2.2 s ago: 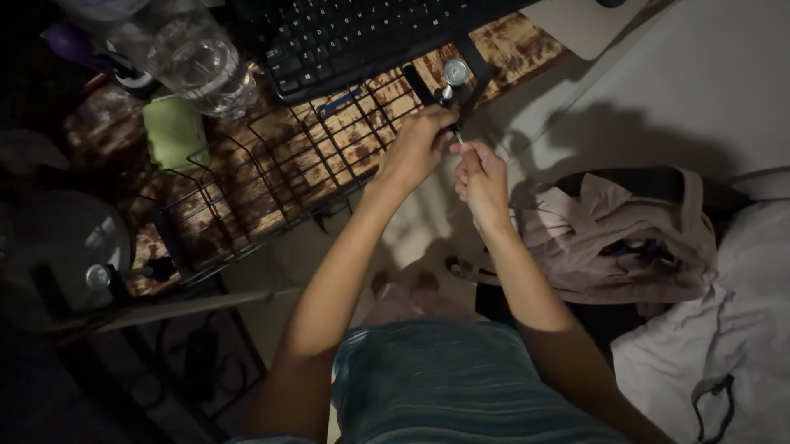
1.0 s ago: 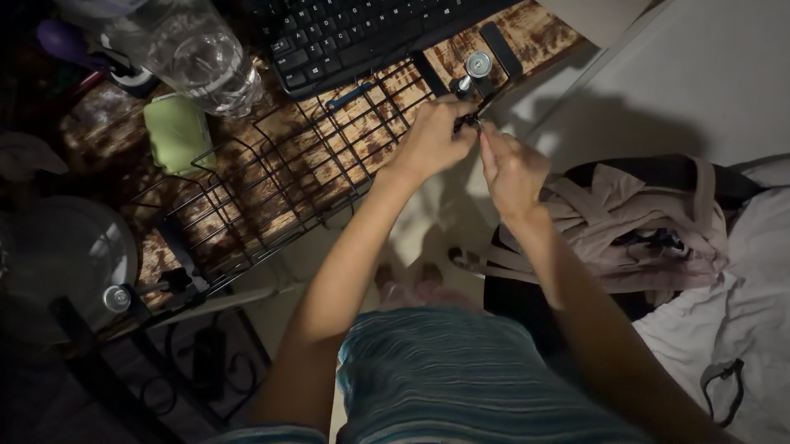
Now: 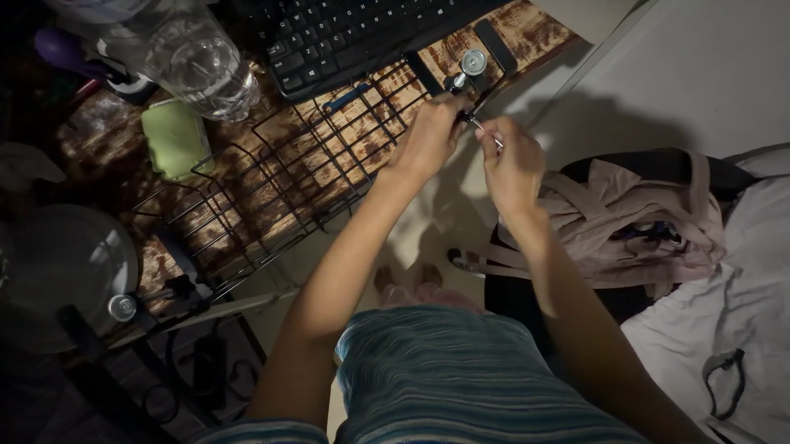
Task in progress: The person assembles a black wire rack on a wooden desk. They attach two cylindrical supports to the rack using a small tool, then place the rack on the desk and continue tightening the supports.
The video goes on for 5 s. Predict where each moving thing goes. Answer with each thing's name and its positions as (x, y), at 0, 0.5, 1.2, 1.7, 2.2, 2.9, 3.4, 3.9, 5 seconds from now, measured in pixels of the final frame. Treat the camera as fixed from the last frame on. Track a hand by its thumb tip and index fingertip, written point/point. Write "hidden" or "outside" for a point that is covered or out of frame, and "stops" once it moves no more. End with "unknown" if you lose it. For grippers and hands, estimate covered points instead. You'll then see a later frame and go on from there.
black wire rack with clamps: (309, 180) (310, 182) (326, 185) (321, 183) (321, 182) (316, 183) (318, 181) (314, 180) (323, 178)
left hand: (459, 126)/(471, 105) (458, 129)/(476, 105) (461, 127)/(481, 96) (479, 128)/(481, 98) (479, 104)/(474, 104) (475, 104)/(468, 104) (478, 103)/(473, 105) (478, 103)/(472, 107) (486, 100)/(479, 107)
right hand: (480, 132)/(487, 130) (486, 130)/(476, 140) (478, 130)/(477, 124) (488, 124)/(477, 134) (495, 124)/(485, 139) (494, 119)/(484, 131) (488, 122)/(488, 125) (497, 116)/(493, 126) (494, 118)/(495, 120)

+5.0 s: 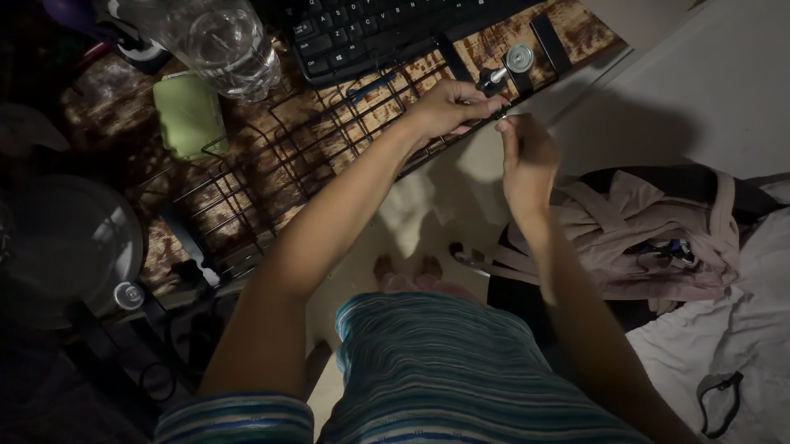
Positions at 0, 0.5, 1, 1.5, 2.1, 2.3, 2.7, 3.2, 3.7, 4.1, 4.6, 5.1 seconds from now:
left hand: (498, 103)/(491, 110) (499, 104)/(494, 110) (500, 102)/(496, 105) (508, 97)/(492, 87) (511, 94)/(493, 101) (509, 96)/(488, 102) (508, 99)/(487, 59) (500, 101)/(488, 56) (496, 104)/(493, 54) (500, 103)/(497, 55) (508, 103)/(503, 60) (508, 99)/(498, 63)
right hand: (505, 120)/(506, 123) (512, 119)/(503, 133) (510, 120)/(506, 128) (506, 119)/(514, 117) (509, 117)/(517, 118) (509, 117)/(516, 118) (506, 117)/(515, 116) (506, 116)/(516, 116) stops

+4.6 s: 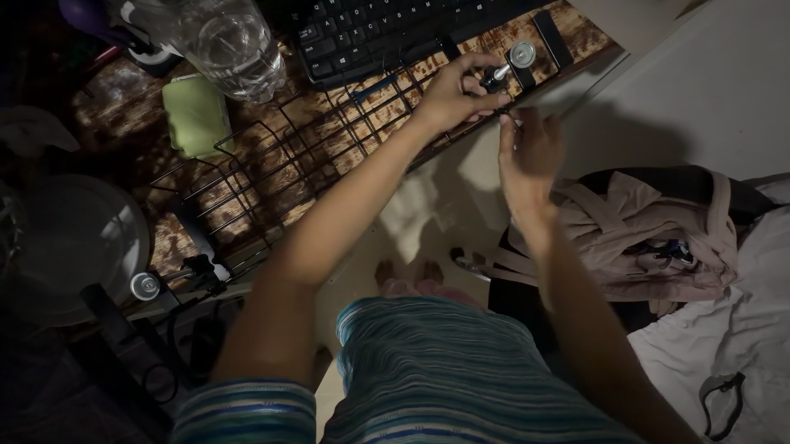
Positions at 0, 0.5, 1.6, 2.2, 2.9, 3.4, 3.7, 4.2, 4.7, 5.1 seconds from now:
left hand: (503, 102)/(498, 60) (503, 98)/(494, 63) (502, 100)/(492, 65) (500, 102)/(491, 69) (503, 99)/(500, 62) (502, 98)/(499, 62) (498, 100)/(498, 60) (502, 100)/(495, 65) (499, 99)/(495, 70) (497, 101)/(491, 85)

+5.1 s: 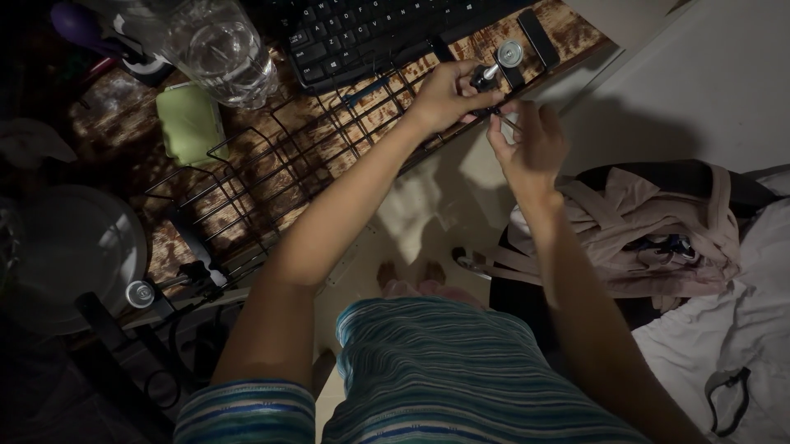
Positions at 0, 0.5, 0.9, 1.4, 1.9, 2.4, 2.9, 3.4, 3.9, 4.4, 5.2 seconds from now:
black wire rack with clamps: (331, 164) (332, 162) (297, 162) (297, 162) (297, 162) (297, 162) (297, 162) (297, 162) (297, 162) (312, 153) (318, 156)
small metal hex key: (510, 123) (527, 136) (433, 116) (385, 100) (336, 57) hidden hidden hidden (308, 30) (433, 84) (490, 141)
clear plastic water bottle: (210, 44) (210, 44) (210, 44) (210, 44) (210, 44) (210, 44) (237, 20) (233, 26) (222, 45) (192, 49) (192, 49)
light green case: (191, 125) (191, 125) (191, 125) (191, 125) (191, 125) (191, 125) (191, 125) (206, 110) (182, 119) stops
left hand: (496, 99)/(491, 83) (471, 94)/(467, 77) (437, 69)/(443, 47) (302, 77)/(294, 61) (261, 106)/(250, 98) (290, 100)/(271, 96) (284, 86)/(279, 86) (302, 79)/(296, 67) (294, 74)/(294, 66) (420, 87)/(417, 74) (461, 130)/(475, 105)
right hand: (494, 118)/(508, 111) (506, 131)/(523, 121) (415, 127)/(417, 114) (380, 107)/(377, 112) (326, 71)/(329, 55) (309, 83)/(322, 58) (313, 38)/(315, 43) (294, 26)/(298, 41) (295, 33)/(296, 36) (414, 77)/(406, 71) (484, 133)/(476, 132)

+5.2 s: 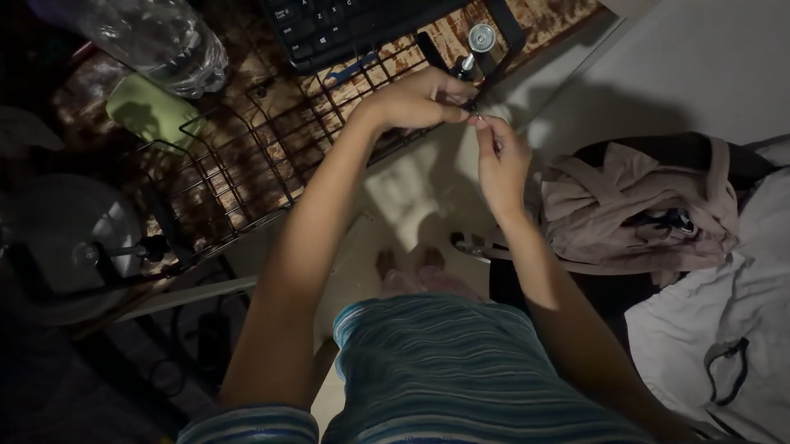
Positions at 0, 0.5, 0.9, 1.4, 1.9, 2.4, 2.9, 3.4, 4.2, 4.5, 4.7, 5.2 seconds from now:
small metal hex key: (489, 131) (488, 132) (491, 135) (490, 137) (491, 133) (486, 130) (496, 134) (493, 125) (496, 119) (497, 115) (493, 116) (487, 117)
left hand: (459, 118)/(473, 90) (463, 102)/(465, 102) (470, 103)/(461, 107) (473, 107)/(469, 110) (472, 107)/(466, 111) (475, 108)/(472, 110) (475, 103)/(474, 105) (479, 101)/(473, 104) (479, 100)/(475, 99) (481, 100)/(474, 101) (481, 98)/(470, 104) (475, 101)/(459, 100)
right hand: (483, 122)/(474, 120) (478, 120)/(467, 121) (479, 123)/(464, 131) (479, 124)/(471, 129) (479, 123)/(470, 133) (490, 125)/(485, 132) (483, 125)/(488, 125) (484, 122)/(478, 134) (488, 117)/(482, 124) stops

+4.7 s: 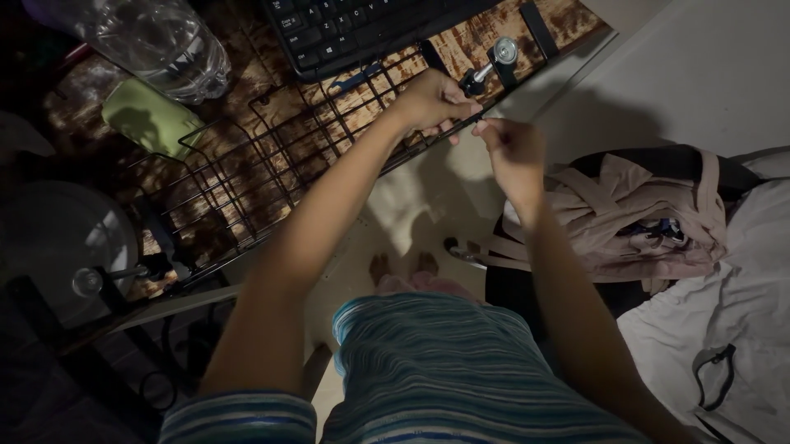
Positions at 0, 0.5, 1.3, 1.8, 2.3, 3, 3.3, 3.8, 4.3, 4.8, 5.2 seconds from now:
right hand: (482, 126)/(477, 130) (477, 126)/(480, 135) (476, 125)/(482, 132) (477, 124)/(484, 135) (480, 124)/(486, 138) (483, 125)/(485, 136) (483, 125)/(487, 139) (484, 124)/(489, 140) (486, 124)/(489, 138) (486, 123)/(490, 142) (484, 125)/(489, 144)

